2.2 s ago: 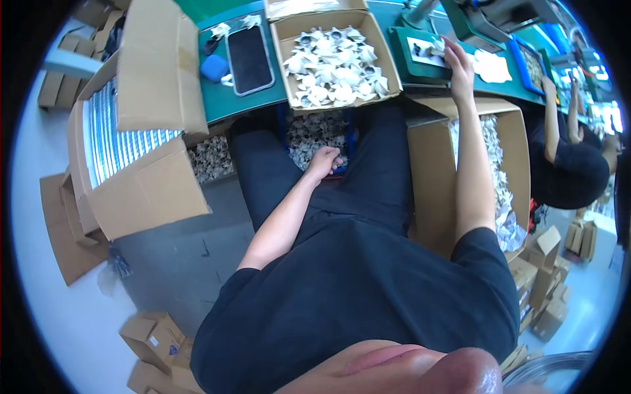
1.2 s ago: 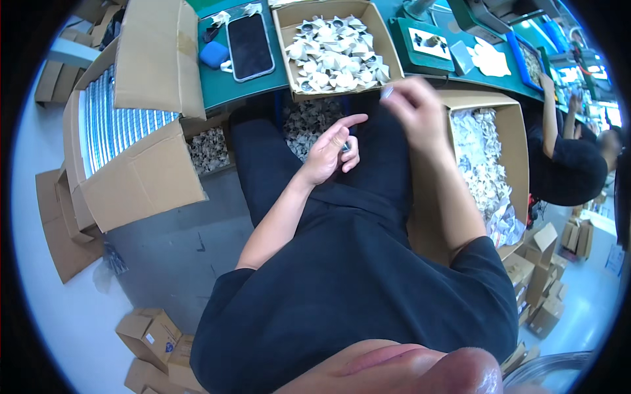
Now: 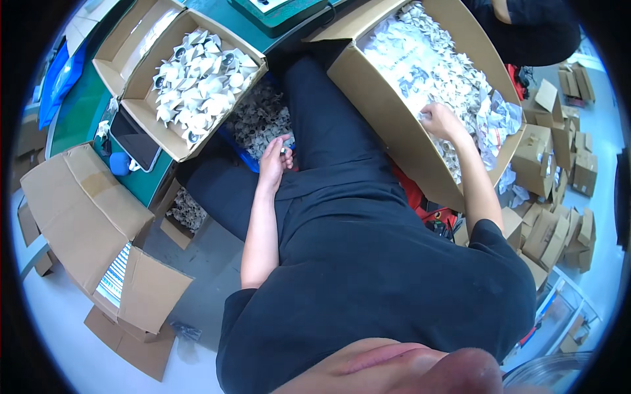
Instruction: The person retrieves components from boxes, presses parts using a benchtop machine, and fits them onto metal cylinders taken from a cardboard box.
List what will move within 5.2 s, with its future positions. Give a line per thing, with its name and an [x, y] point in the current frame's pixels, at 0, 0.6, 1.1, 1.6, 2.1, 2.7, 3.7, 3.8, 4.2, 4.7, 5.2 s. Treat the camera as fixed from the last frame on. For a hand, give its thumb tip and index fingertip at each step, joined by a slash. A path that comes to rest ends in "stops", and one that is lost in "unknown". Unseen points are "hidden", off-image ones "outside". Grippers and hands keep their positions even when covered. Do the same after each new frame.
small metal ring: [284, 150] [280, 151] [279, 152] [285, 151] [288, 147] [282, 149] [276, 171] [272, 145] hidden hidden hidden
white plastic impeller: [424, 116] [390, 5] outside outside outside outside hidden hidden hidden hidden hidden
left hand: [279, 138]/[290, 136] [274, 142]/[284, 139] [270, 143]/[281, 140] [278, 140]/[287, 137] [281, 139]/[290, 137] [276, 139]/[285, 136] [276, 189]/[276, 114] [271, 164]/[273, 124] [211, 219]/[208, 215] [195, 202]/[196, 202] [172, 169]/[168, 169]
right hand: [424, 121]/[422, 114] outside outside outside outside outside [281, 181]/[264, 172] [278, 146]/[262, 133] outside outside [429, 119]/[425, 109]

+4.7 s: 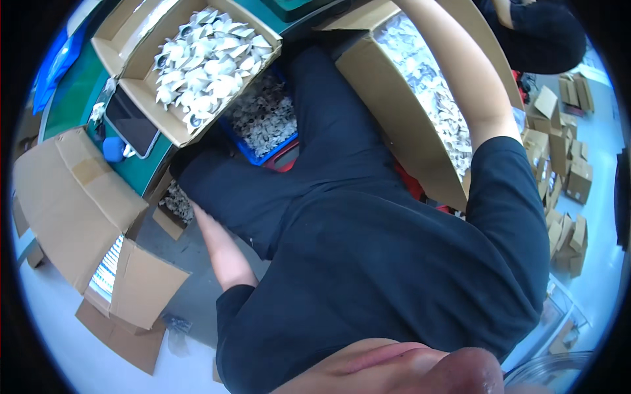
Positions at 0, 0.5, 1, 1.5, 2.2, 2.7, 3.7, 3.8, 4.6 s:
white plastic impeller: hidden [431, 110] [447, 16] outside outside hidden hidden hidden hidden
small metal ring: hidden hidden hidden hidden hidden hidden [66, 241] [75, 257] [207, 177]
small metal ring: hidden hidden hidden hidden hidden hidden [82, 263] [91, 277] [213, 202]
left hand: [188, 192]/[190, 192] [165, 157]/[161, 157] [173, 140]/[166, 136] [179, 149]/[175, 147] [72, 238]/[77, 234] [69, 230]/[73, 228] [60, 265]/[66, 249] [70, 281]/[76, 264] [174, 181]/[214, 165]
right hand: outside [434, 115]/[429, 104] [457, 25]/[453, 13] outside outside outside [235, 42]/[224, 38] [231, 49]/[220, 46] [219, 187]/[184, 182]

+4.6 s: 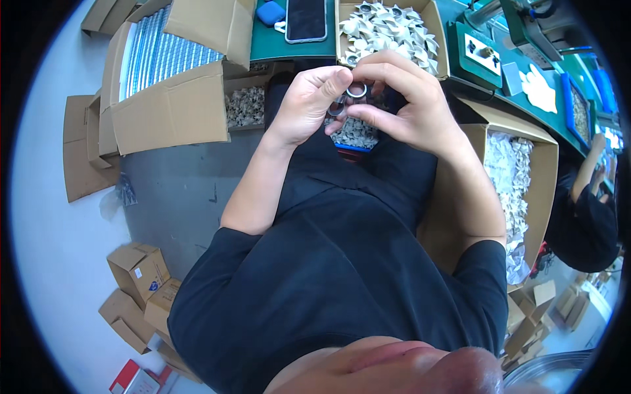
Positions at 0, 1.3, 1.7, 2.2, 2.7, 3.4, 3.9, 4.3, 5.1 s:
small metal ring: [356, 91] [487, 53] [487, 53] [487, 53] [487, 53] [487, 53] hidden hidden hidden
small metal ring: [335, 107] [344, 142] [348, 133] [350, 131] [348, 126] [351, 126] [354, 127] [354, 125] [392, 118]
white plastic impeller: hidden hidden [525, 146] [537, 119] [495, 48] [495, 63] [489, 55] [490, 53] hidden
left hand: [340, 67]/[359, 92] [343, 135]/[352, 136] [343, 127]/[352, 129] [347, 123]/[354, 127] [344, 121]/[352, 124] [347, 119]/[355, 122] [350, 119]/[357, 123] [351, 118]/[358, 121] [382, 108]/[395, 113]
right hand: [358, 103]/[352, 74] [534, 148]/[539, 145] [517, 152]/[524, 144] [538, 124]/[542, 121] [495, 54]/[499, 46] [517, 70]/[516, 65] [495, 56]/[498, 46] [489, 55]/[498, 51] [400, 120]/[396, 105]

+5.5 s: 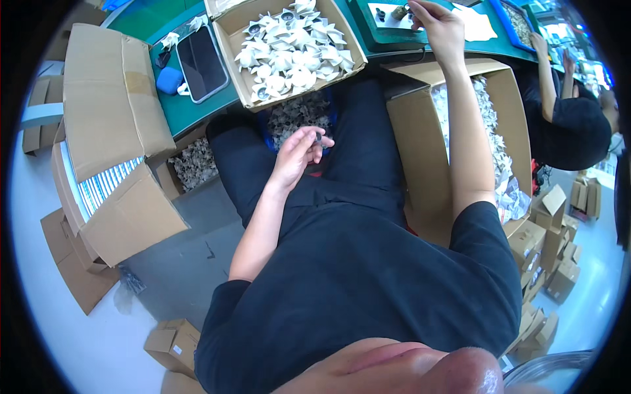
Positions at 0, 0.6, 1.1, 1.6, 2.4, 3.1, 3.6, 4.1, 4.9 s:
small metal ring: [318, 138] [305, 138] [295, 141] [301, 136] [296, 139] [303, 133] [298, 133] [298, 132] [344, 120]
white plastic impeller: hidden hidden hidden hidden [406, 9] [421, 14] [407, 8] hidden hidden
left hand: [311, 131]/[324, 132] [299, 132]/[309, 132] [291, 135]/[300, 136] [297, 130]/[304, 133] [291, 131]/[300, 134] [297, 128]/[305, 132] [292, 129]/[299, 133] [292, 127]/[300, 131] [334, 110]/[355, 112]
right hand: [415, 5]/[414, 7] [404, 11]/[405, 5] [437, 33]/[442, 29] [471, 88]/[474, 82] [404, 10]/outside [445, 1]/[448, 1] [407, 9]/outside [413, 15]/[427, 8] [350, 130]/[342, 110]

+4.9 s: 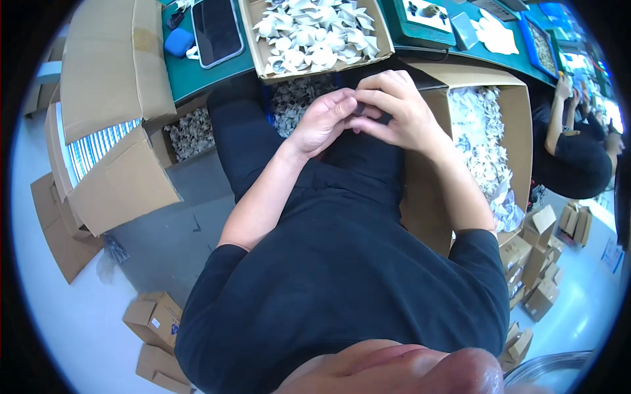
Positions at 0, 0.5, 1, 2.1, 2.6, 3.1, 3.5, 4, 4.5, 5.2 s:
small metal ring: [357, 107] [412, 46] [425, 12] [429, 16] [429, 16] [429, 16] [429, 16] hidden hidden hidden
white plastic impeller: hidden hidden hidden [498, 117] [440, 13] [442, 12] [443, 16] hidden hidden hidden
left hand: [349, 95]/[369, 101] [319, 90]/[332, 92] [195, 107]/[191, 110] [218, 96]/[212, 95] [219, 94]/[211, 94] [222, 91]/[211, 90] [220, 96]/[210, 95] [242, 96]/[223, 101] [207, 229]/[238, 192] outside/[147, 4]
right hand: [362, 118]/[358, 97] [420, 53]/[423, 43] [427, 10]/[431, 1] [503, 110]/[504, 112] [449, 12]/[440, 7] [448, 7]/[438, 5] [457, 9]/[451, 15] [456, 12]/[461, 8] [341, 6]/outside [393, 28]/[390, 19]

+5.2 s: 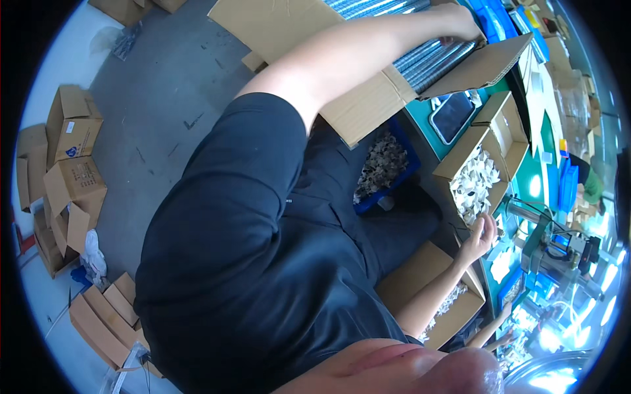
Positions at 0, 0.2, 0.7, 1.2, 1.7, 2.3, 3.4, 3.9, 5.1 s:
left hand: [477, 40]/[460, 38] [482, 40]/[464, 31] [474, 38]/[458, 28] [484, 44]/[460, 27] [475, 38]/[457, 32] [469, 37]/[443, 25] [473, 38]/[471, 31] [469, 34]/[465, 29] outside/[478, 18]

